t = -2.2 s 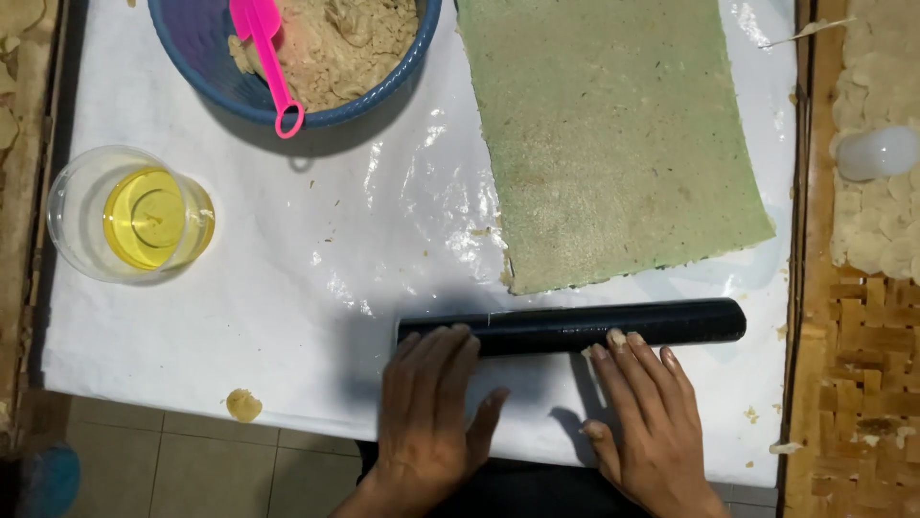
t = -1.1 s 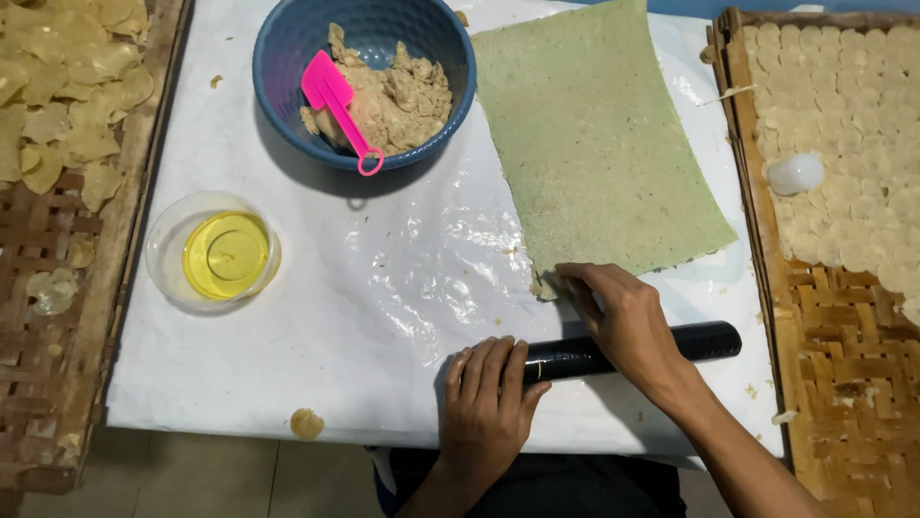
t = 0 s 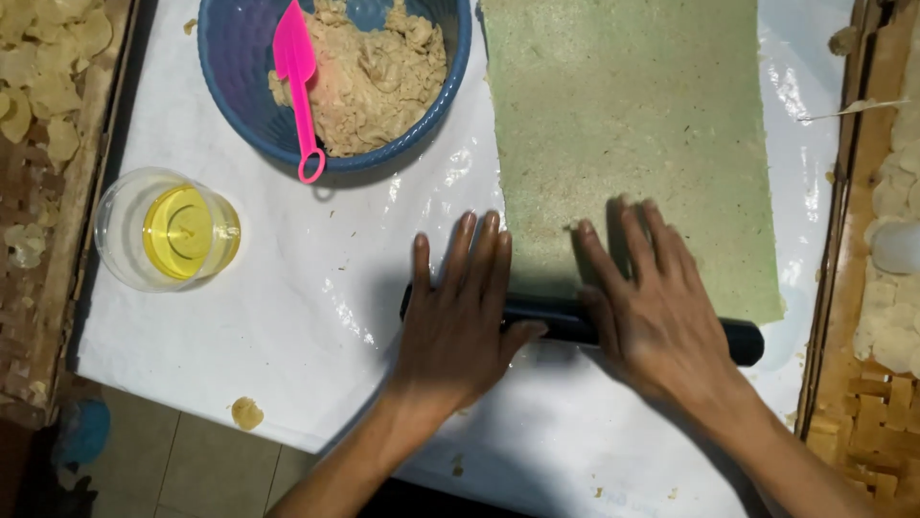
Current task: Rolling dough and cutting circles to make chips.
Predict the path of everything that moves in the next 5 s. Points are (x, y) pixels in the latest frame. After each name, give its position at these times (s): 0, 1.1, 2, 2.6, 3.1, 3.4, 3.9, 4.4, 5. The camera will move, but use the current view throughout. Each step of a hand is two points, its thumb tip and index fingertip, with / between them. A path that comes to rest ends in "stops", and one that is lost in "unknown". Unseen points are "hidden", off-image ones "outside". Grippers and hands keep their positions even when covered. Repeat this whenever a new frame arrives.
black rolling pin: (582, 322) (601, 338) (593, 266) (591, 245) (595, 342) (603, 402) (594, 421) (586, 416) (584, 418)
left hand: (546, 326)/(502, 236) (526, 352)/(518, 307) (550, 277)/(516, 188) (547, 236)/(506, 159) (555, 420)/(521, 340) (560, 418)/(546, 372) (558, 434)/(543, 385) (553, 428)/(536, 383) (554, 432)/(535, 385)
right hand: (578, 296)/(580, 221) (605, 362)/(626, 295) (598, 252)/(636, 178) (604, 221)/(643, 152) (620, 421)/(663, 357) (676, 448)/(699, 396) (685, 362)/(719, 310) (644, 387)/(656, 326) (603, 389)/(627, 330)

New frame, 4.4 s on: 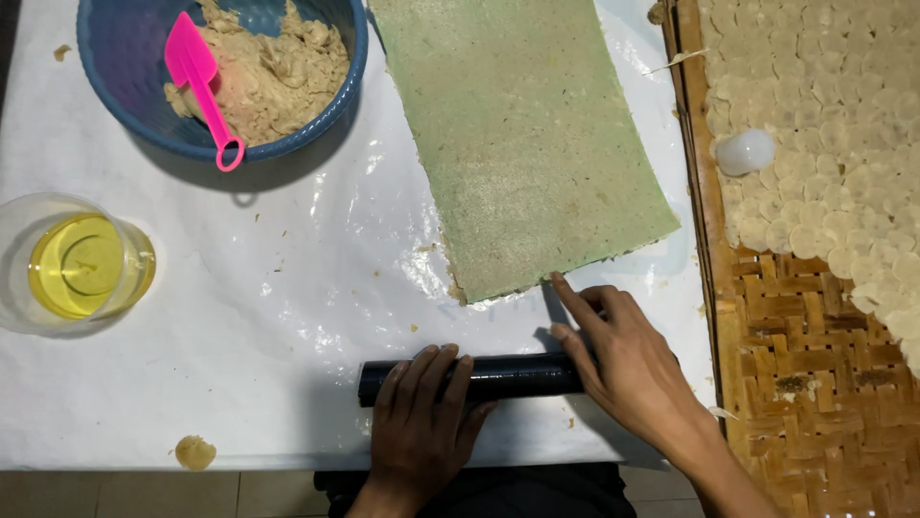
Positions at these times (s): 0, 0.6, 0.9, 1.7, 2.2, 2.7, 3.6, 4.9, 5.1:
right hand: (559, 333)/(556, 278) (525, 343)/(534, 287) (516, 353)/(520, 318) (465, 346)/(466, 295) (453, 327)/(453, 280) (447, 310)/(449, 268) (434, 288)/(424, 261) (482, 295)/(482, 287) (481, 297)/(475, 286)

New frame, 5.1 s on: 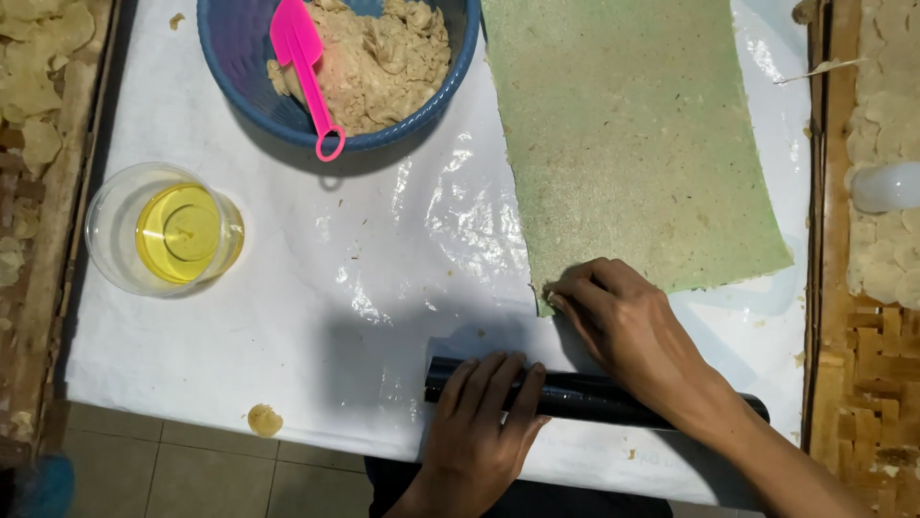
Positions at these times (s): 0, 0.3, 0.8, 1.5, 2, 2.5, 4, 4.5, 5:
black rolling pin: (594, 399) (599, 396) (606, 389) (575, 271) (577, 350) (593, 303) (598, 369) (595, 363) (572, 336)
left hand: (546, 411)/(537, 364) (547, 407)/(544, 358) (543, 398)/(544, 344) (558, 277)/(510, 191) (497, 370)/(513, 315) (538, 325)/(530, 265) (523, 392)/(514, 355) (520, 388)/(514, 353) (523, 374)/(493, 327)
right hand: (561, 305)/(555, 292) (556, 294)/(561, 289) (586, 312)/(578, 280) (591, 210)/(615, 146) (595, 376)/(622, 303) (623, 302)/(641, 236) (596, 382)/(614, 328) (524, 284)/(529, 272) (368, 54)/(389, 68)

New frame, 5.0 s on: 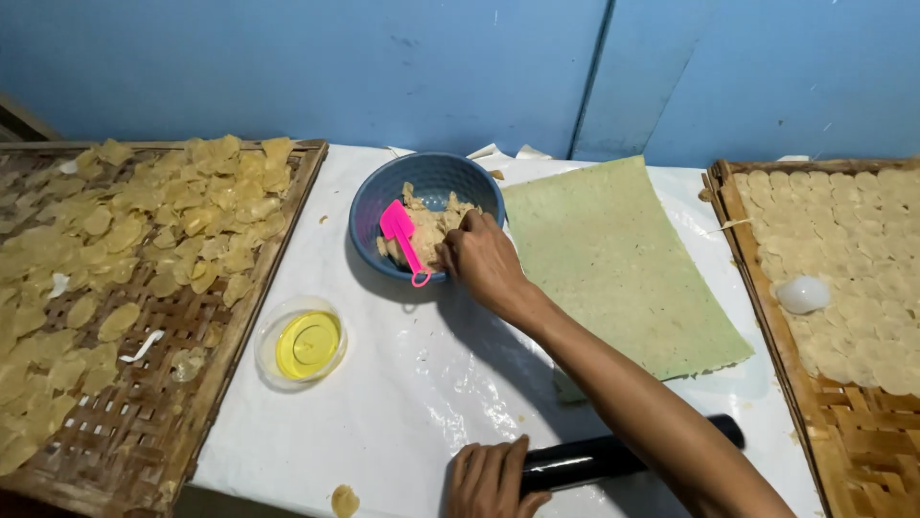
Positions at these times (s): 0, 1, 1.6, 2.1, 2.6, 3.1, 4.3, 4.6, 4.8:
black rolling pin: (597, 458) (365, 289) stops
green sheet with rolled dough: (615, 270) (615, 270) (614, 288) (641, 385) (638, 404) stops
small translucent white cutter cup: (804, 295) (807, 315) (585, 175) (589, 262) (527, 298) (509, 310) (515, 299) stops
left hand: (554, 487)/(525, 441) (499, 378)/(437, 330) (527, 295)/(520, 298) (497, 305)/(496, 283) (498, 312)/(510, 298) (511, 302)/(514, 297) (491, 301)/(491, 285) (491, 299)/(494, 285) (492, 300)/(499, 289)
right hand: (443, 244)/(453, 251) (799, 324)/(826, 300) (587, 175)/(589, 165) (599, 264)/(600, 266) (536, 326)/(536, 278) (525, 355)/(524, 289) (524, 325)/(528, 292) (516, 320)/(532, 297) (513, 321)/(540, 306)

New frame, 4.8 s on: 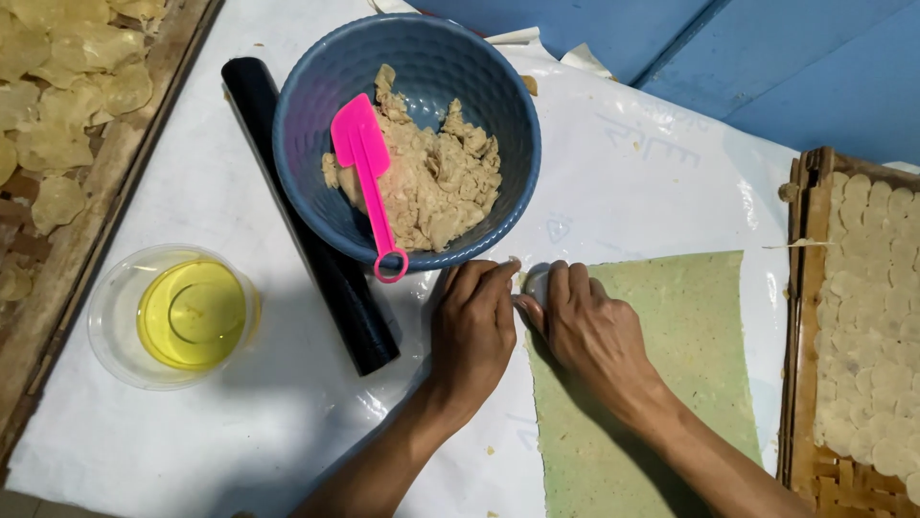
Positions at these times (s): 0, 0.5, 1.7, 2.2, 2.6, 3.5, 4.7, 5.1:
small translucent white cutter cup: (542, 285) (538, 286) (582, 287) (640, 296) (620, 280) (686, 291) (731, 291) (694, 282)
left hand: (507, 278)/(520, 264) (519, 287)/(522, 265) (512, 288)/(527, 266) (516, 297)/(529, 273) (515, 294)/(528, 270) (520, 302)/(531, 277) stops
right hand: (523, 299)/(558, 278) (529, 306)/(548, 270) (564, 298)/(590, 266) (625, 309)/(650, 273) (598, 291)/(632, 269) (669, 304)/(698, 272) (719, 303)/(742, 272) (680, 286)/(700, 266)

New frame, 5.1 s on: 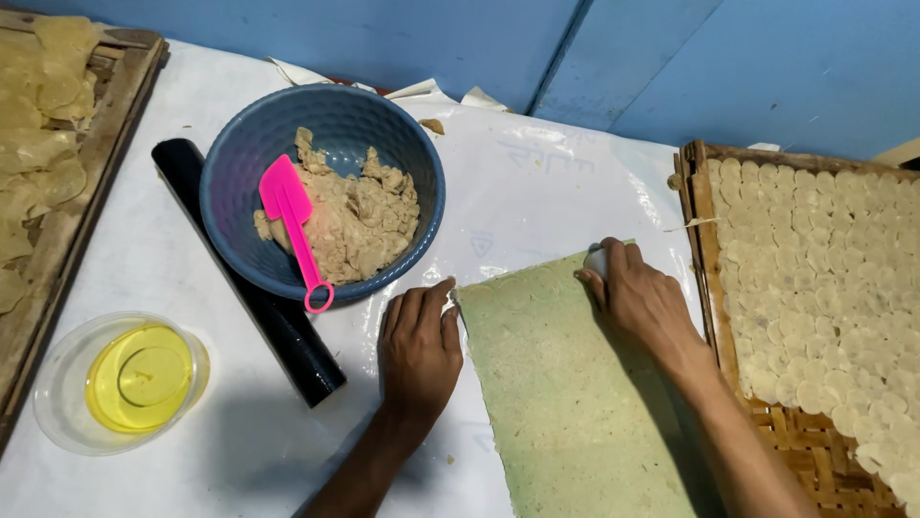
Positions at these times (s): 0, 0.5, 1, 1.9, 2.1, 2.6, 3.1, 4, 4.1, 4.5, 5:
small translucent white cutter cup: (602, 263) (600, 263) (646, 267) (651, 268) (526, 335) (482, 329) (525, 330) (519, 328) (553, 320) (554, 318) (548, 313)
right hand: (590, 268)/(606, 249) (588, 267)/(604, 252) (636, 272)/(655, 251) (644, 267)/(670, 251) (511, 353)/(528, 308) (467, 345)/(497, 310) (507, 346)/(529, 311) (501, 340)/(521, 308) (538, 330)/(555, 303) (539, 330)/(560, 296) (528, 330)/(550, 301)

